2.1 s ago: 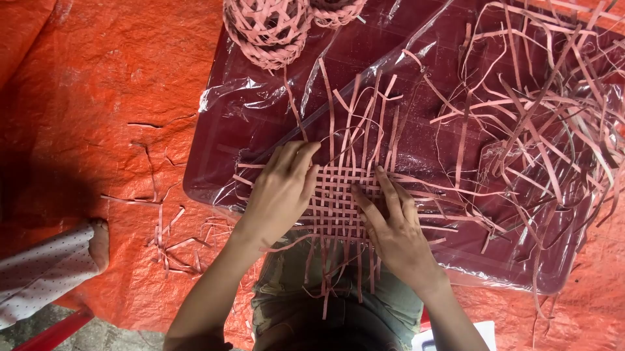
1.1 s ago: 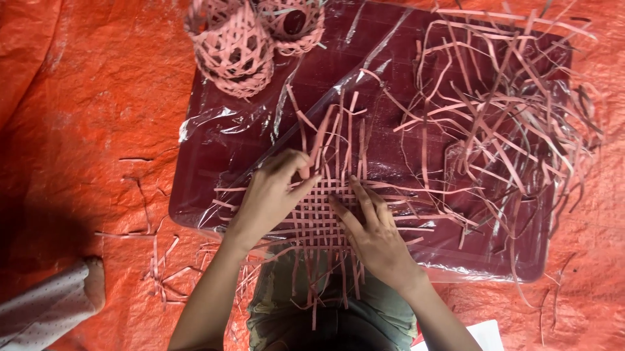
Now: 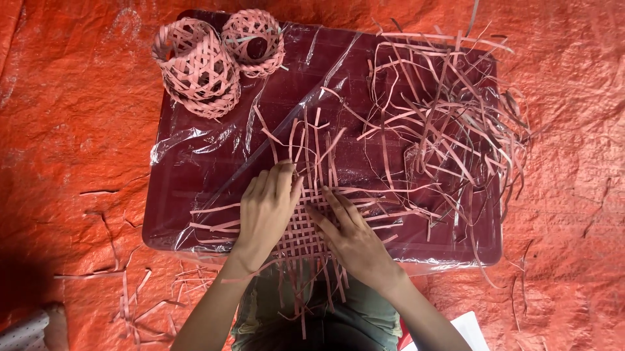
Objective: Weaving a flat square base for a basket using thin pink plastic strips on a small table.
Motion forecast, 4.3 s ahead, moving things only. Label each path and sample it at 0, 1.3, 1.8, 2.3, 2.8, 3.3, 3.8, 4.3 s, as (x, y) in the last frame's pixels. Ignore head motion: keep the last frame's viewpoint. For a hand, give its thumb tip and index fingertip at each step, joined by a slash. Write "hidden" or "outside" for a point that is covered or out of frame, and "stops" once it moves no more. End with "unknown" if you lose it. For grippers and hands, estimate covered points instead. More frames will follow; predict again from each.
pink woven lattice base: (304, 224) (317, 222) (309, 228) stops
thin pink plastic strip: hidden (469, 110) (294, 146) (291, 157) (354, 165) (298, 221) (312, 242) (329, 219)
left hand: (301, 178)/(292, 169) (280, 179)/(286, 185) (282, 185)/(286, 183) (280, 181)/(282, 175) (281, 197)/(205, 164) (277, 224)/(280, 212) (277, 237)/(291, 231) (282, 242)/(290, 233)
right hand: (322, 232)/(306, 211) (445, 160)/(442, 141) (310, 185)/(297, 168) (308, 183)/(295, 171) (383, 217)/(372, 209) (374, 251)/(351, 239) (381, 245)/(366, 231) (366, 236)/(360, 221)

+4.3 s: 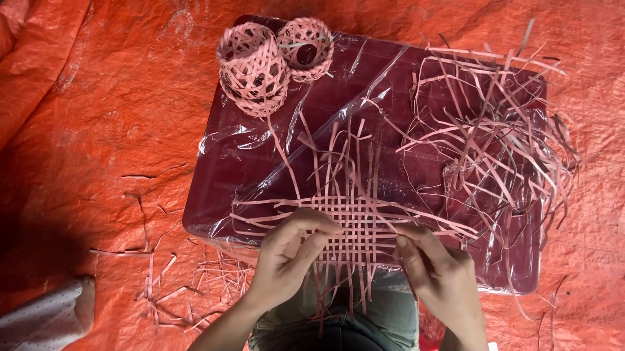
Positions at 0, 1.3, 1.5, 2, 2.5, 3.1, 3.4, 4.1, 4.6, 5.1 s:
thin pink plastic strip: (369, 222) (335, 241) (342, 238) (344, 239) (336, 236) (460, 188) (443, 202) (343, 153) (311, 132) (316, 137)
left hand: (325, 238)/(334, 230) (316, 230)/(329, 217) (339, 235)/(353, 225) (345, 241)/(355, 232) (297, 218)/(313, 217) (311, 207)/(309, 176) (322, 192)/(325, 182) (306, 206)/(318, 208) (319, 213)/(324, 222) (319, 210)/(333, 218)
right hand: (403, 244)/(397, 228) (405, 278)/(386, 271) (387, 306)/(381, 323) (394, 278)/(390, 261) (410, 281)/(404, 264) (477, 279)/(472, 261) (443, 272)/(436, 257) (364, 198)/(349, 187) (334, 158)/(325, 155) (331, 154)/(328, 156)

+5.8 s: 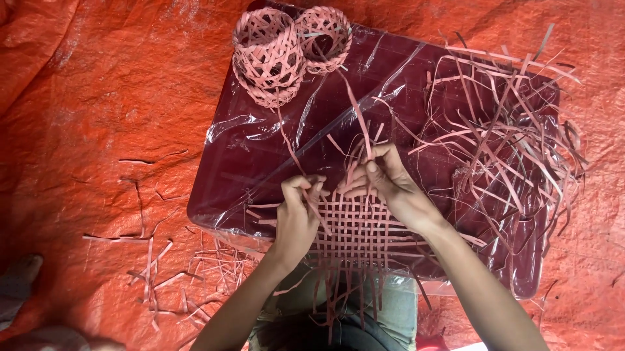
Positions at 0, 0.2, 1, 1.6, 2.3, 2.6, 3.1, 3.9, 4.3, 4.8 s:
thin pink plastic strip: (363, 132) (361, 141) (373, 136) (324, 170) (328, 177) (337, 191) (338, 193) (343, 197) stops
left hand: (314, 192)/(309, 192) (317, 185)/(315, 181) (333, 187)/(303, 144) (328, 189)/(324, 186) (331, 190)/(313, 161) (334, 194)/(311, 156) (335, 194)/(311, 158) (343, 213)/(322, 197) stops
right hand: (371, 161)/(360, 163) (372, 177)/(363, 177) (371, 185)/(363, 183) (351, 182)/(338, 180) (358, 186)/(355, 191) (358, 192)/(358, 194) (352, 196)/(356, 198) (355, 196)/(358, 204) (354, 197)/(358, 204) (355, 201)/(359, 205)

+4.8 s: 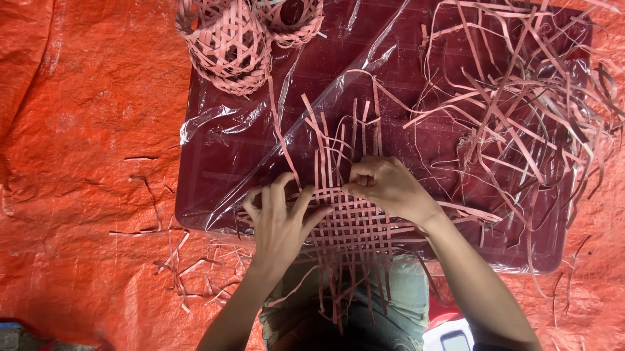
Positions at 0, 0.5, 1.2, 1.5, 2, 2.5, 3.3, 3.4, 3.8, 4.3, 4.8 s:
thin pink plastic strip: (332, 190) (340, 189) (347, 190) (347, 190) (346, 188) (351, 186) (363, 193) (371, 197) (369, 197) (373, 200) (372, 203)
left hand: (332, 205)/(310, 189) (346, 211)/(329, 194) (345, 206)/(337, 200) (345, 205)/(337, 197) (340, 203)/(335, 196) (343, 195)/(349, 184) (335, 195)/(338, 191) (334, 195)/(338, 190) stops
right hand: (346, 190)/(351, 194) (352, 192)/(354, 192) (357, 194)/(356, 193) (359, 194)/(357, 195) (358, 190)/(355, 190) (364, 193)/(357, 189) (376, 172)/(373, 162) (351, 173)/(351, 157) (368, 173)/(366, 147) (364, 167)/(359, 161) (342, 173)/(353, 173)

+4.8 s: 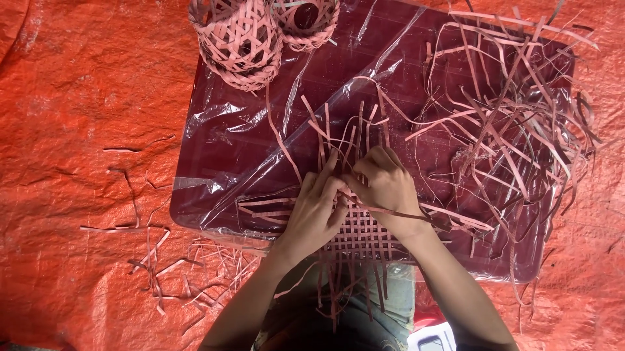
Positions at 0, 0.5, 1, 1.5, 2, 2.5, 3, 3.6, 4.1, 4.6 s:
thin pink plastic strip: (376, 209) (376, 208) (378, 208) (379, 201) (379, 203) (379, 208) (374, 199) (369, 197) (361, 196) (357, 183)
left hand: (337, 204)/(343, 196) (340, 204)/(343, 196) (342, 202)/(347, 195) (337, 202)/(346, 197) (339, 198)/(345, 200) (340, 198)/(345, 200) (337, 199)/(342, 198) (332, 203)/(341, 195) (329, 207)/(338, 191) (326, 191)/(334, 193)
right hand: (345, 178)/(356, 178) (363, 179)/(366, 162) (354, 174)/(363, 147) (359, 164)/(364, 147) (360, 162)/(356, 148) (343, 156)/(345, 148) (372, 168)/(363, 163) (388, 218)/(383, 214) (388, 234)/(380, 234) (386, 226)/(374, 227)

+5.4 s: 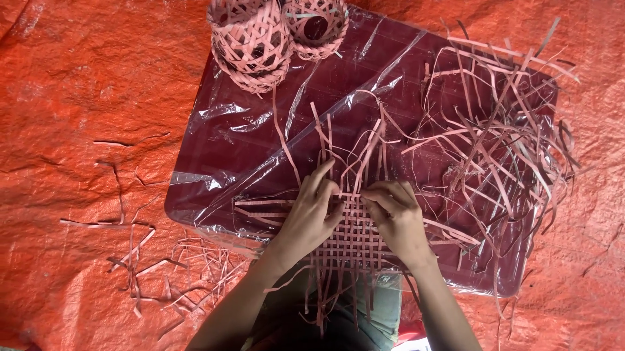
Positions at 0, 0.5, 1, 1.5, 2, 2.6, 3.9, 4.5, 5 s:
thin pink plastic strip: (352, 194) (356, 195) (361, 195) (362, 197) (360, 197) (359, 196) (376, 207) (376, 208) (372, 199)
left hand: (338, 207)/(337, 198) (343, 203)/(343, 192) (350, 188)/(339, 167) (349, 190)/(345, 181) (356, 190)/(344, 190) (344, 189)/(341, 186) (356, 202)/(366, 207) (355, 201)/(364, 210) (355, 196)/(366, 200)
right hand: (365, 200)/(360, 197) (372, 203)/(365, 198) (379, 199)/(372, 198) (382, 199)/(373, 198) (380, 197)/(371, 198) (378, 196)/(370, 198) (380, 180)/(387, 163) (376, 182)/(385, 177) (380, 227)/(380, 229)

